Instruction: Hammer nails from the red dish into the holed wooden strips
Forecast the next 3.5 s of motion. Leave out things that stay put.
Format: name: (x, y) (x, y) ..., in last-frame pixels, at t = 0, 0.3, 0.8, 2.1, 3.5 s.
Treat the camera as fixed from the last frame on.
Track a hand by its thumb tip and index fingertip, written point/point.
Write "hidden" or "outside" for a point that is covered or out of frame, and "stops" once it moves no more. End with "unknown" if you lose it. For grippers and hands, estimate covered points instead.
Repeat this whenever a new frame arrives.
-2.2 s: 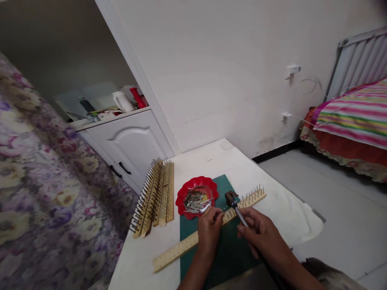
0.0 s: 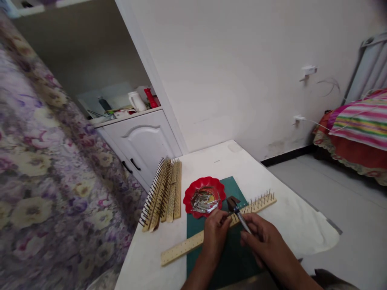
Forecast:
hammer with metal shaft and black grip: (247, 229) (249, 227) (249, 227) (256, 224) (261, 222)
small metal nail: hidden hidden hidden (238, 227) (231, 217)
left hand: (228, 219)/(231, 221) (206, 209)/(209, 210) (209, 201)/(211, 203) (238, 230)/(239, 233) (232, 217)/(233, 220)
right hand: (240, 231)/(236, 222) (242, 228)/(239, 221) (243, 229)/(238, 222) (244, 221)/(246, 210) (251, 216)/(251, 210)

